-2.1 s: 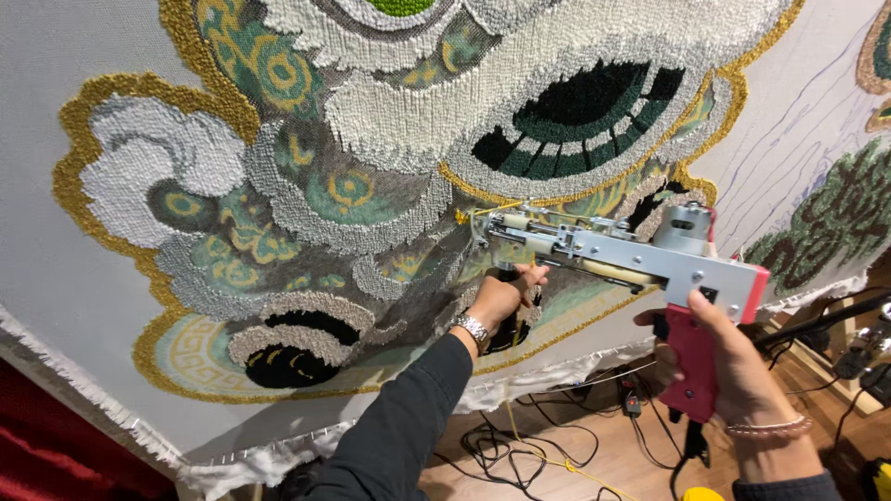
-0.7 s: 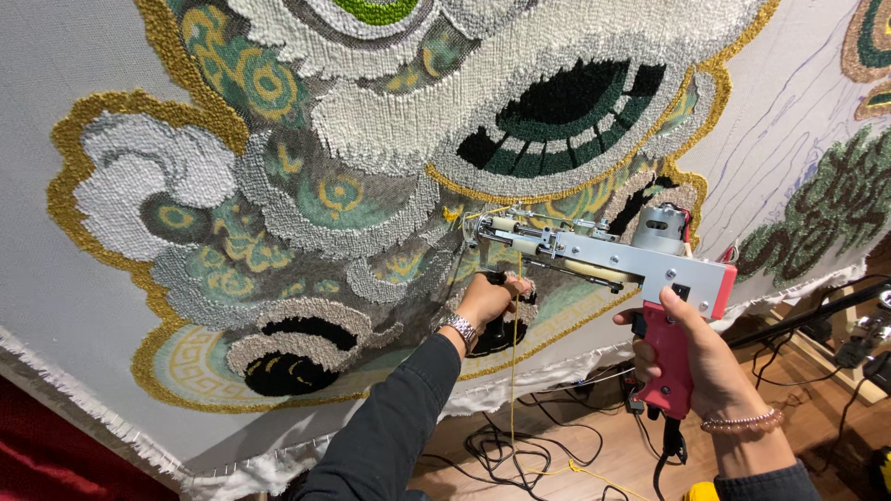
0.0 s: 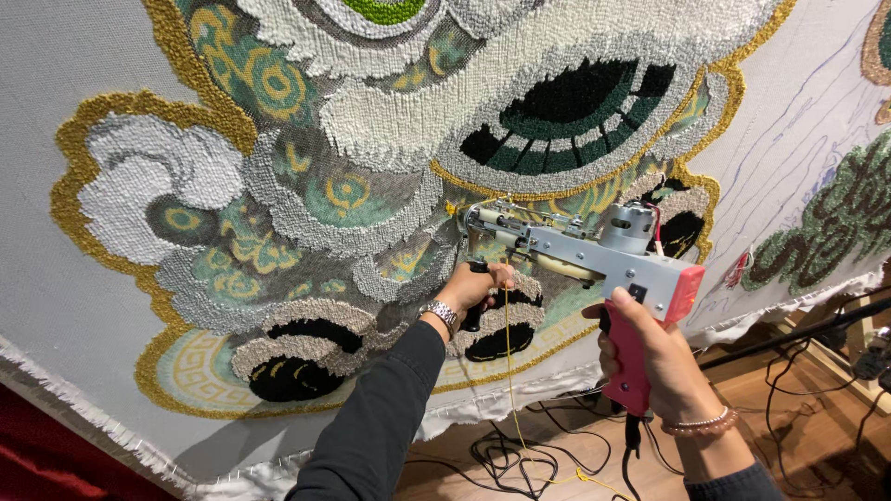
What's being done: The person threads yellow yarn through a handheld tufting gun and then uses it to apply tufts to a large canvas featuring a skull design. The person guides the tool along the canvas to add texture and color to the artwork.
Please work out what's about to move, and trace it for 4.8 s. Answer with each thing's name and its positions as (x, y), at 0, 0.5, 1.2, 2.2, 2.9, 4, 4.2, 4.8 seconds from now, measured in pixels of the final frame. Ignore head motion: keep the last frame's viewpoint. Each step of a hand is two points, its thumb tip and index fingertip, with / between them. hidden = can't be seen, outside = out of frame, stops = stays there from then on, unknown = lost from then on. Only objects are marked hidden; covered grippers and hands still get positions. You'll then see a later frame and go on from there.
pink and silver tufting gun: (606, 262) (581, 270) (581, 259) (587, 258) (670, 263) (645, 268) (621, 263) (583, 260)
yellow yarn strand: (507, 348) (501, 340) (497, 333) (546, 364) (553, 346) (536, 348) (532, 347) (523, 331)
left hand: (505, 268)/(512, 274) (484, 265)/(475, 284) (481, 257)/(470, 276) (494, 255)/(485, 265) (555, 268)/(554, 272) (540, 281)/(538, 287) (529, 270)/(530, 277) (501, 260)/(500, 266)
right hand: (619, 295)/(592, 316) (589, 299)/(569, 323) (592, 288)/(571, 315) (597, 291)/(568, 318) (726, 303)/(668, 319) (689, 302)/(645, 321) (655, 299)/(621, 321) (593, 294)/(568, 317)

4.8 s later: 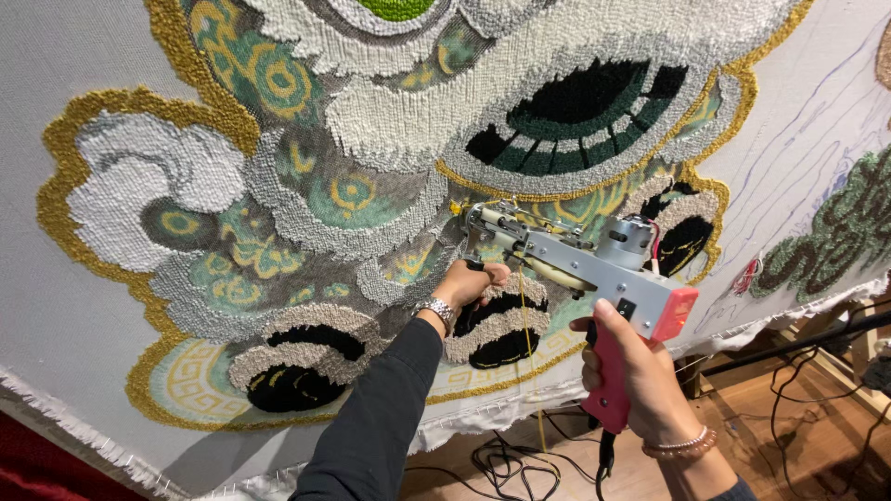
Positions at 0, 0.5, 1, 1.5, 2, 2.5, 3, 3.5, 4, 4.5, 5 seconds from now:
pink and silver tufting gun: (592, 270) (592, 274) (595, 270) (598, 270) (597, 272) (601, 272) (629, 269) (682, 273) (694, 273) (665, 283) (656, 276)
yellow yarn strand: (528, 341) (526, 336) (521, 329) (550, 430) (583, 414) (562, 297) (573, 316) (539, 351) (550, 347) (532, 357) (528, 360)
left hand: (507, 269)/(505, 274) (499, 266)/(496, 277) (501, 262)/(493, 285) (505, 260)/(491, 282) (507, 257)/(490, 274) (511, 253)/(501, 271) (533, 266)/(535, 257) (566, 273)/(558, 284) (566, 274)/(574, 275) (549, 299)/(554, 300) (541, 297)/(543, 303)
right hand: (605, 308)/(578, 330) (609, 307)/(592, 327) (612, 306)/(588, 331) (613, 308)/(587, 338) (605, 314)/(591, 339) (611, 315)/(597, 338) (656, 314)/(637, 332) (742, 314)/(679, 328) (760, 318)/(683, 329) (720, 316)/(668, 325) (711, 309)/(669, 312)

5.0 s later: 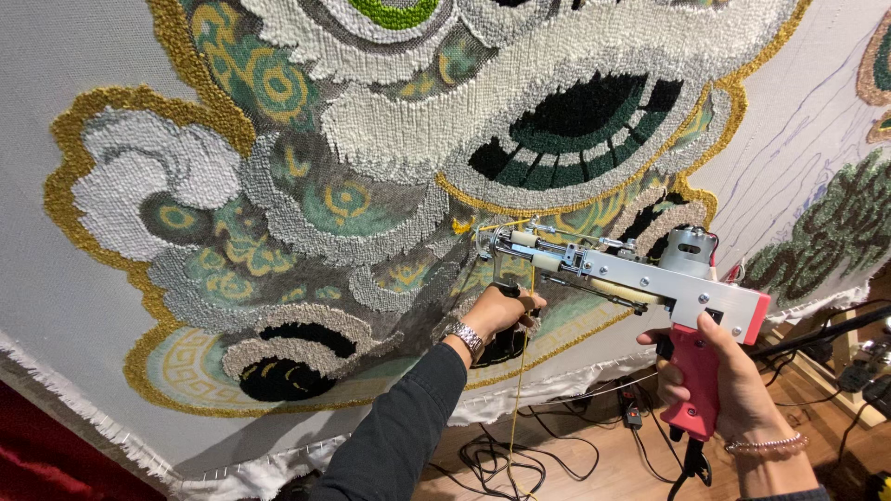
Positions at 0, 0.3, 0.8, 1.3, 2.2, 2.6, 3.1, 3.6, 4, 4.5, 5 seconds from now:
pink and silver tufting gun: (651, 281) (645, 280) (642, 275) (610, 275) (596, 283) (600, 282) (606, 279) (646, 282) (665, 282) (677, 300) (664, 306)
yellow yarn strand: (523, 362) (519, 363) (520, 361) (512, 354) (514, 354) (499, 210) (529, 338) (539, 357) (543, 351) (553, 354) (548, 359)
left hand: (538, 300)/(540, 305) (537, 300)/(533, 308) (540, 289)/(536, 298) (517, 272)/(517, 282) (506, 271)/(506, 268) (506, 270)/(509, 268) (516, 273)/(509, 261) (544, 286)/(540, 286) (550, 283)/(546, 285) (488, 257)/(463, 239) (462, 239)/(451, 202)
right hand: (705, 315)/(664, 317) (697, 311)/(659, 309) (687, 309)/(638, 331) (633, 314)/(607, 331) (606, 322)/(591, 345) (615, 318)/(595, 343) (635, 319)/(596, 337) (693, 323)/(633, 344) (716, 325)/(653, 342) (735, 350)/(682, 350) (717, 353)/(651, 365)

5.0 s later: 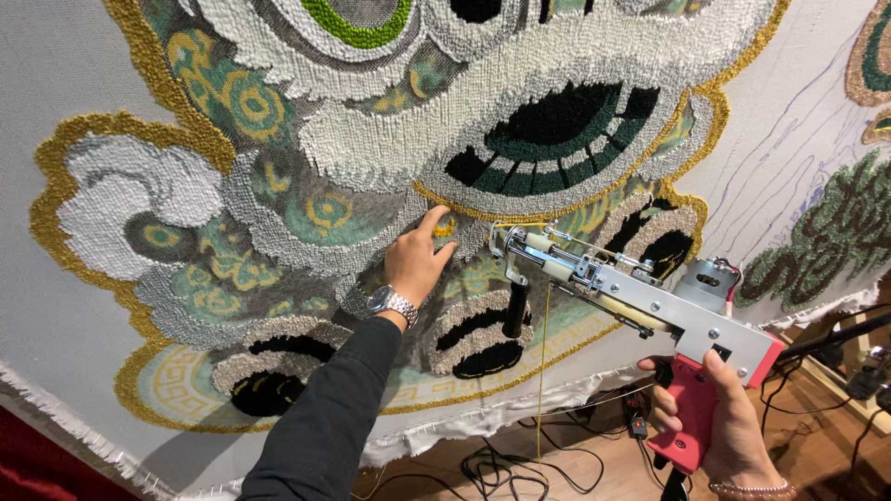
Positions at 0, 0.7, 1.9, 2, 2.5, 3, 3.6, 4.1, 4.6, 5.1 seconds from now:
left hand: (455, 244)/(444, 208) (460, 248)/(434, 207) (434, 254)/(430, 254) (433, 256)/(429, 256) (435, 253)/(430, 251) (438, 248)/(434, 253) (453, 270)/(448, 272) (449, 250)/(444, 251) (447, 248)/(445, 252) (459, 269)/(452, 274)
right hand: (710, 352)/(646, 366) (695, 361)/(638, 369) (698, 348)/(631, 362) (698, 348)/(632, 362) (703, 350)/(636, 362) (710, 356)/(640, 368) (712, 354)/(644, 365) (720, 357)/(661, 355) (713, 359)/(649, 369) (711, 356)/(644, 369)

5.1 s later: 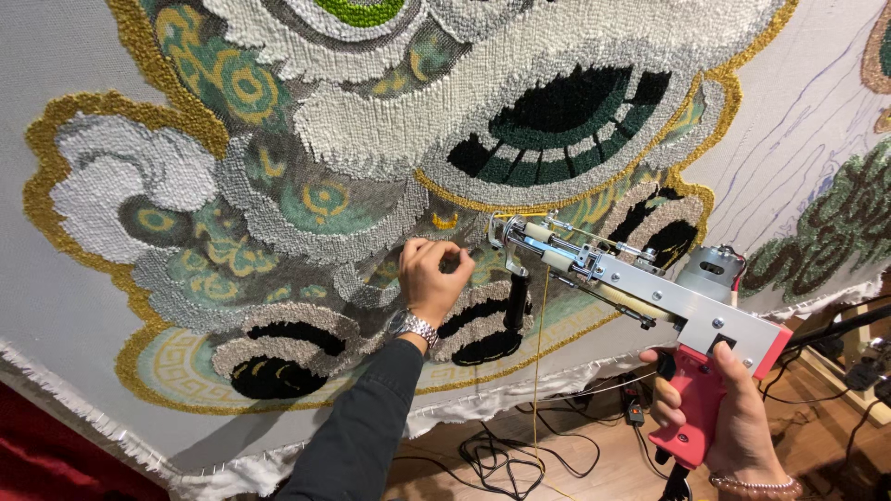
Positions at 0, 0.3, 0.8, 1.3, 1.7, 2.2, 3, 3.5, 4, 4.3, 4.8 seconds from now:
pink and silver tufting gun: (660, 298) (661, 298) (669, 297) (673, 294) (666, 282) (624, 277) (554, 277) (557, 259) (545, 254) (543, 197) (533, 151)
yellow yarn strand: (537, 355) (538, 353) (543, 348) (544, 350) (533, 347) (501, 363) (433, 377) (435, 373) (430, 374) (431, 371) (439, 326)
left hand: (464, 250)/(457, 255) (459, 227)/(449, 234) (480, 256)/(476, 254) (462, 242)/(447, 186) (498, 275)/(483, 256) (496, 287)/(496, 279) (422, 294)/(435, 290) (425, 289)/(434, 293) (424, 289)/(433, 293) (423, 272)/(440, 272) (405, 233)/(424, 231)
right hand: (722, 345)/(652, 356) (724, 346)/(653, 355) (733, 344)/(658, 355) (739, 343)/(667, 352) (750, 328)/(657, 342) (705, 313)/(622, 334) (634, 302)/(561, 336) (628, 290)/(587, 307) (644, 281)/(577, 300) (549, 337)/(521, 304) (444, 376)/(450, 379)

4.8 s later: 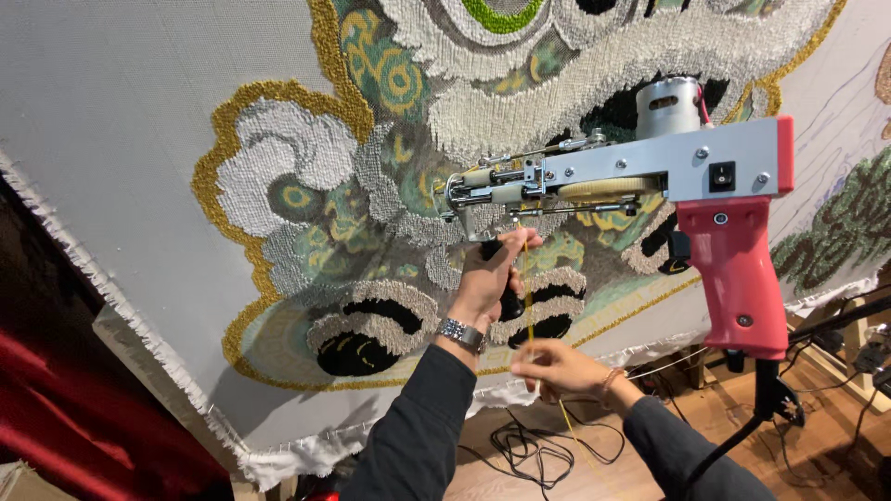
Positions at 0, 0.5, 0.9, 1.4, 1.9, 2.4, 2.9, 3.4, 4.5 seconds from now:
pink and silver tufting gun: (638, 164) (513, 185) (518, 250) (476, 291) (508, 246) (590, 266) (665, 301) (660, 262) (686, 198)
yellow yarn strand: (530, 320) (514, 281) (482, 307) (616, 234) (490, 348) outside outside outside (569, 276)
left hand: (520, 234)/(530, 233) (414, 227)/(427, 227) (416, 266)/(421, 276) (367, 296)/(365, 288) (394, 279)/(398, 277) (491, 263)/(493, 266) (544, 285)/(540, 286) (536, 252)/(529, 255) (547, 224)/(543, 231)
right hand: (524, 371)/(525, 375) (794, 345)/(800, 345) (698, 147)/(695, 157) (675, 108)/(676, 130) (694, 195)/(703, 211) outside outside/(885, 214) (887, 130)/(865, 146) (820, 224)/(723, 250)

